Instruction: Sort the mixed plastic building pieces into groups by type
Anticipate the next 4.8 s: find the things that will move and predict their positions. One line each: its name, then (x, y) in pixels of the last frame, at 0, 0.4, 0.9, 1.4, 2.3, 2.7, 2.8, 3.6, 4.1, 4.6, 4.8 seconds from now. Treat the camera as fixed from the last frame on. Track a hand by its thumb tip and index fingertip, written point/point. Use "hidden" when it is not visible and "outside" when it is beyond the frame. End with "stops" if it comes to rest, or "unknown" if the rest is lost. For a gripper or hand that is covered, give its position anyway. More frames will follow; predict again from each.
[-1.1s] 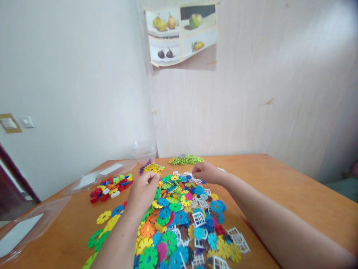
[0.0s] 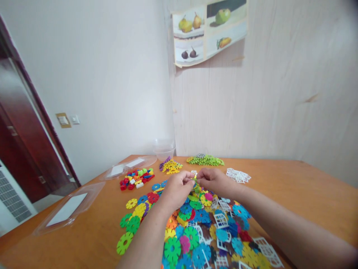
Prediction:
lime green brick: (195, 179) (181, 167) (162, 160) (162, 160) (114, 182) hidden hidden hidden hidden hidden hidden
left hand: (194, 181)/(196, 178) (180, 169)/(178, 169) (161, 161)/(158, 163) (160, 162)/(158, 163) (123, 179)/(122, 179) (125, 184)/(126, 183) (126, 185)/(126, 184) (128, 186)/(126, 189) unknown
right hand: (198, 183)/(199, 184) (194, 183)/(193, 187) (202, 262)/(195, 257) (230, 245)/(216, 238) (226, 239)/(216, 231) (227, 243)/(215, 229) (227, 242)/(215, 230) (228, 234)/(218, 226) (232, 223)/(223, 218) (238, 212)/(236, 214) (235, 229)/(234, 224)

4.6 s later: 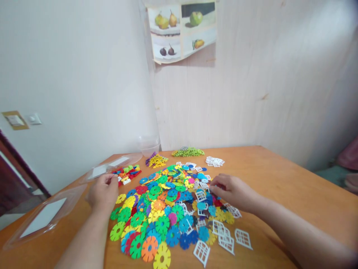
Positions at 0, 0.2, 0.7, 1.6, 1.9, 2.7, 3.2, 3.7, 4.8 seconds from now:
orange flower-shaped disc: (149, 249) (149, 249) (149, 249) (158, 222) (174, 201) (189, 191) (201, 169) (232, 179) (229, 176)
left hand: (116, 177)/(115, 178) (120, 172)/(119, 173) (134, 162)/(134, 162) (151, 169)/(151, 171) (153, 171)/(154, 173) (155, 171)/(156, 174) (156, 171)/(157, 174) (159, 171)/(160, 174) (159, 171)/(159, 175)
right hand: (213, 188)/(212, 190) (211, 200)/(210, 198) (205, 192)/(201, 187) (157, 234)/(156, 215) (175, 208)/(172, 195) (194, 190)/(195, 188) (206, 171)/(208, 177) (235, 177)/(236, 178) (218, 165)/(214, 163)

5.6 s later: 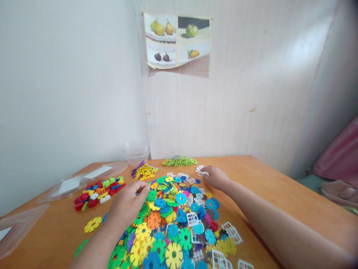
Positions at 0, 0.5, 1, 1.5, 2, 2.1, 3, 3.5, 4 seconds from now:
left hand: (150, 187)/(148, 193) (147, 187)/(146, 193) (142, 185)/(141, 193) (141, 185)/(140, 194) (144, 186)/(147, 192) (144, 186)/(147, 192) (145, 187)/(146, 195) stops
right hand: (204, 175)/(200, 172) (179, 176)/(179, 177) (153, 181)/(157, 190) (161, 171)/(161, 175) (150, 187)/(156, 189) (149, 188)/(155, 191) (163, 189)/(168, 196) (170, 174)/(170, 182) (180, 186)/(180, 190)

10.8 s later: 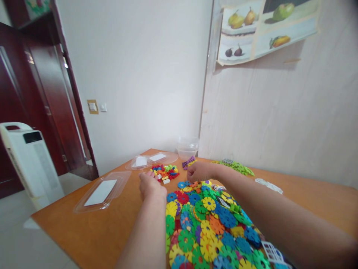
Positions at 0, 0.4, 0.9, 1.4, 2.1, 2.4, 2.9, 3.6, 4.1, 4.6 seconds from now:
small green brick: hidden hidden hidden hidden hidden (199, 181) (201, 176) (172, 165) hidden hidden
left hand: (142, 175)/(153, 171) (142, 175)/(152, 171) (142, 174)/(152, 171) (142, 175)/(152, 171) (142, 175)/(153, 171) (147, 171)/(155, 169) (150, 169)/(158, 168) (144, 173)/(152, 171) stops
right hand: (193, 183)/(193, 184) (201, 194)/(199, 191) (173, 174)/(173, 172) (164, 172)/(163, 169) (191, 183)/(189, 184) (204, 181)/(203, 184) (203, 181)/(204, 182) (173, 168)/(174, 168) (160, 167)/(162, 168) (182, 166)/(182, 167)

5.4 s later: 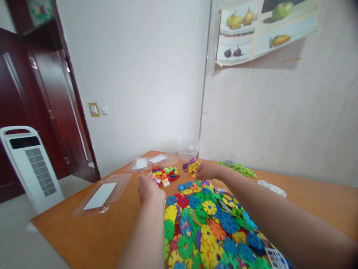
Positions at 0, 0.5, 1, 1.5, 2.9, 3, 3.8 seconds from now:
small yellow brick: (195, 174) (166, 170) hidden hidden hidden hidden hidden
left hand: (143, 176)/(152, 174) (143, 176)/(151, 174) (143, 176)/(152, 174) (144, 176)/(152, 174) (143, 176)/(152, 173) (143, 177)/(153, 173) (150, 171)/(157, 169)
right hand: (199, 180)/(199, 181) (169, 170)/(168, 170) (174, 167)/(173, 167) (201, 180)/(199, 180) (169, 167)/(167, 168) (174, 166)/(172, 167) (233, 184)/(231, 185)

